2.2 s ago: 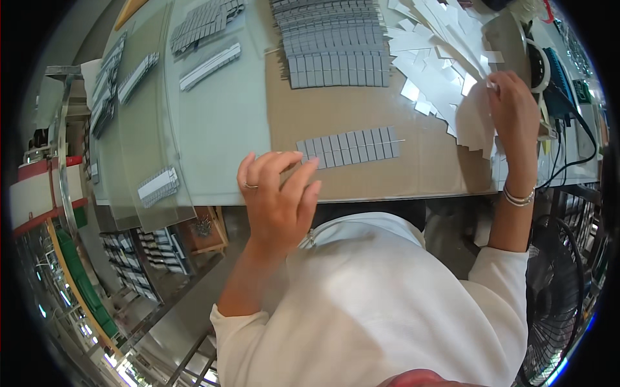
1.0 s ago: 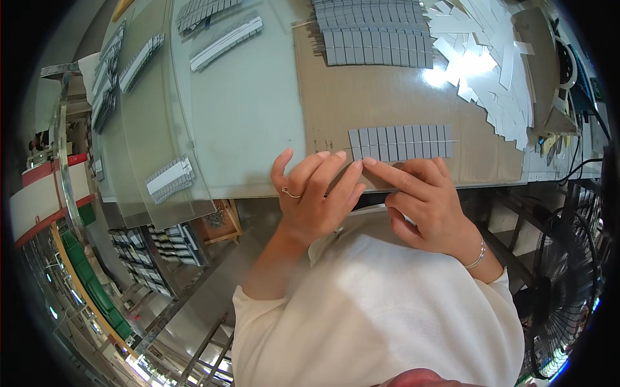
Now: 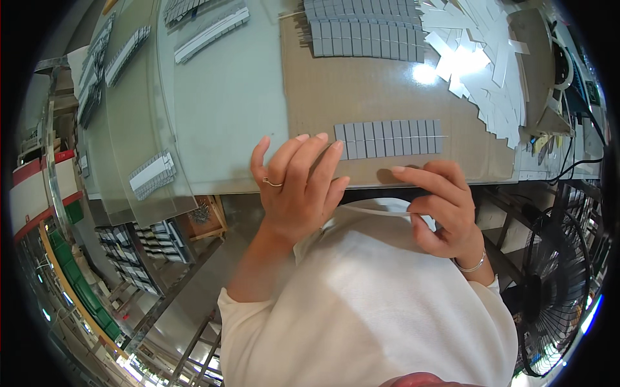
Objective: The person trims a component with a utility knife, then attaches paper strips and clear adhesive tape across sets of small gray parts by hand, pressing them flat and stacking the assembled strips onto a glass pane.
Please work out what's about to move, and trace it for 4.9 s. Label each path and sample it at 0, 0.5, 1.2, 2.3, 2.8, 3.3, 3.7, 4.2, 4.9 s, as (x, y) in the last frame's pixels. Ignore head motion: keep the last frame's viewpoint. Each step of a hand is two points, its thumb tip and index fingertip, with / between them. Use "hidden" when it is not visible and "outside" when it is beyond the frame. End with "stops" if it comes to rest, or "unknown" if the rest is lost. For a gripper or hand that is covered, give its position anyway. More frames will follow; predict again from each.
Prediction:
white paper strip: (376, 211) (374, 208) (372, 208) (417, 207) (427, 222) (398, 208) (397, 134) (362, 227) (358, 229)
left hand: (339, 173)/(335, 147) (353, 170)/(358, 155) (354, 172)/(358, 158) (388, 180)/(402, 167) (391, 222)/(387, 212) (359, 215)/(352, 212) (337, 166)/(335, 157) (340, 171)/(351, 163) (344, 175)/(355, 162)
right hand: (416, 217)/(421, 212) (401, 207)/(403, 203) (399, 205)/(401, 203) (442, 207)/(444, 203) (475, 216)/(466, 209) (446, 210)/(441, 197) (459, 137)/(449, 126) (412, 212)/(412, 205) (394, 208)/(397, 202)

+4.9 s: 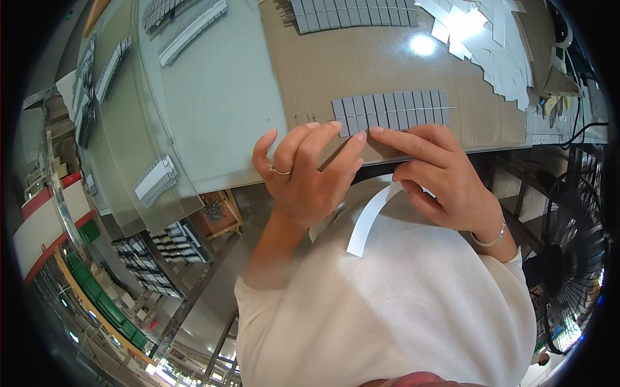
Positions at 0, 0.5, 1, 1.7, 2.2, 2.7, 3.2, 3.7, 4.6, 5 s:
white paper strip: (371, 210) (395, 123) (390, 112) stops
piece of clear adhesive tape: hidden hidden hidden hidden hidden hidden hidden (410, 200) (381, 166) (383, 176)
left hand: (350, 154)/(360, 139) (336, 149)/(335, 148) (335, 148)/(338, 137) (323, 149)/(317, 124) (325, 151)/(317, 129) (326, 149)/(318, 125) (450, 190)/(453, 152) (380, 184)/(379, 183) (359, 178)/(354, 179) (359, 182)/(356, 183)
right hand: (407, 184)/(409, 177) (464, 119)/(453, 111) (447, 100)/(437, 100) (587, 115)/(584, 102) (581, 119)/(581, 133) (549, 102)/(548, 110) (441, 194)/(451, 195) (437, 221)/(455, 217) (409, 184)/(414, 182) (409, 196)/(415, 194)

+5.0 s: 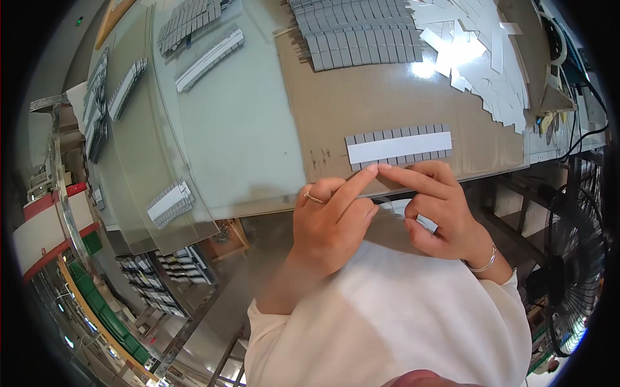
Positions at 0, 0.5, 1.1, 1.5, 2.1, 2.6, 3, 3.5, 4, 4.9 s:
piece of clear adhesive tape: (389, 202) (386, 197) (385, 198) (381, 198) (380, 198) (409, 201) (419, 193) (434, 192) (429, 194) (397, 156)
left hand: (367, 208)/(365, 209) (364, 205)/(360, 206) (362, 209)/(357, 211) (360, 203)/(354, 206) (353, 215)/(343, 217) (359, 215)/(349, 217) (374, 211)/(363, 214) (406, 205)/(404, 210) (405, 201)/(401, 206) (347, 164)/(339, 167)
right hand: (414, 220)/(420, 218) (410, 217)/(415, 214) (410, 218)/(416, 214) (405, 215)/(408, 213) (415, 211)/(421, 207) (455, 193)/(452, 184) (462, 177)/(464, 169) (454, 202)/(462, 199) (449, 202)/(455, 200) (446, 144)/(455, 146)

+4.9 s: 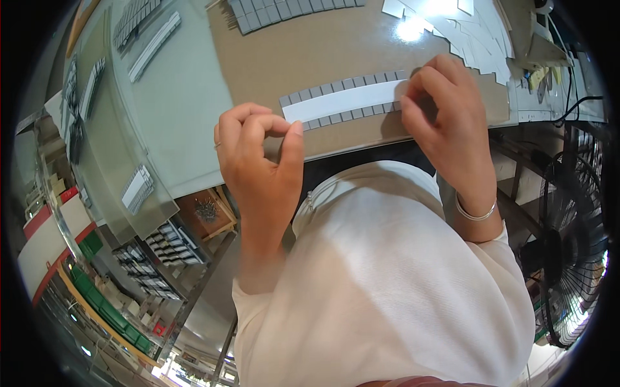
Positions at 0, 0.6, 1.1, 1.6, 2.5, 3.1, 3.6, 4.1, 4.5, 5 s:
row of small gray parts on a wire: (344, 100) (344, 100) (344, 100) (171, 191) (134, 189) stops
white paper strip: (344, 100) (344, 100) (344, 100) (171, 190) (133, 189) stops
row of small gray parts on a wire: (298, 8) (298, 8) (298, 8) (298, 8) (298, 8) (308, 13) (309, 15) (377, 62) (345, 95) (345, 95)
left hand: (295, 127)/(285, 132) (348, 136)/(356, 106) (283, 184)/(272, 171) (169, 198)/(172, 189) (194, 144)/(186, 132) (273, 97)/(269, 84) (279, 93)/(279, 77) (335, 131)/(350, 87) (309, 154)/(306, 117) (293, 143)/(295, 129)
right hand: (410, 98)/(421, 99) (428, 134)/(428, 91) (414, 165)/(407, 94) (391, 162)/(375, 91) (361, 75)/(348, 15) (395, 30)/(387, 10) (390, 14)/(390, 10) (468, 58)/(466, 43) (468, 14)/outside (568, 65)/(561, 43)

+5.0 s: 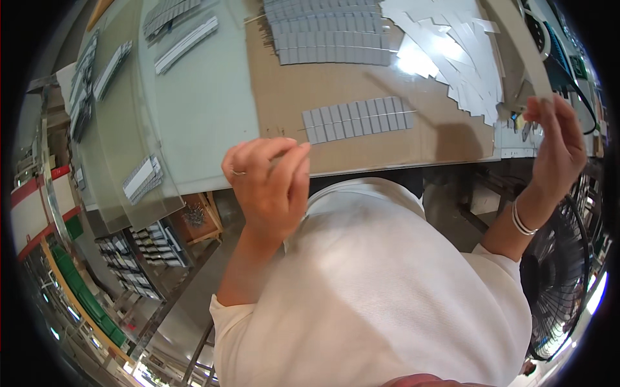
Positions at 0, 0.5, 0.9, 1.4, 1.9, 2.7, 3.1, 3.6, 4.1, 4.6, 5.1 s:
white paper strip: (523, 48) (443, 82) (361, 132) (355, 127) stops
piece of clear adhesive tape: hidden hidden hidden hidden hidden hidden hidden (395, 207) (370, 206) (408, 177) (412, 183)
left hand: (303, 160)/(308, 148) (349, 178)/(359, 158) (310, 164)/(310, 158) (307, 162)/(311, 147) (301, 164)/(302, 148) (286, 169)/(274, 147) (299, 172)/(294, 153) (363, 212)/(381, 202) (348, 215)/(341, 212) (375, 193)/(373, 192) (385, 184)/(386, 182)
right hand: (550, 107)/(547, 87) (496, 117)/(485, 101) (425, 117)/(415, 111) (411, 113)/(402, 112) (514, 112)/(495, 99) (539, 138)/(536, 152) (526, 135)/(523, 149) (407, 219)/(423, 219) (389, 213)/(400, 201) (434, 187)/(437, 184) (435, 191)/(438, 187)

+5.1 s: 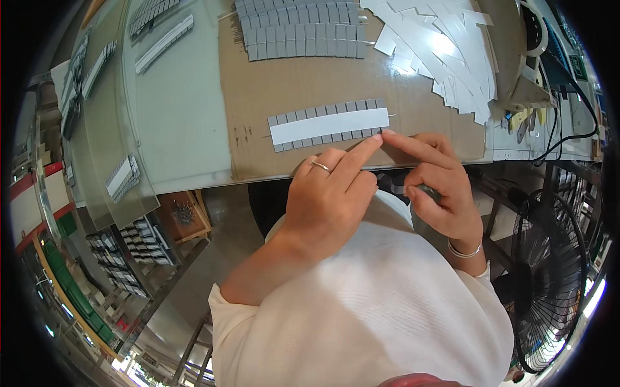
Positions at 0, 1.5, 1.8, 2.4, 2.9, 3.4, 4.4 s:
piece of clear adhesive tape: (391, 187) (332, 193) (319, 186) (325, 186) (320, 180) (316, 182) (375, 184)
left hand: (362, 187)/(362, 185) (295, 191)/(284, 193) (288, 186)/(279, 189) (308, 184)/(300, 185) (306, 187)/(296, 187) (298, 182)/(288, 185) (347, 187)/(344, 189)
right hand: (416, 195)/(420, 191) (378, 198)/(381, 193) (361, 194)/(364, 192) (344, 201)/(347, 196) (344, 204)/(348, 199) (339, 200)/(343, 195) (396, 193)/(404, 191)

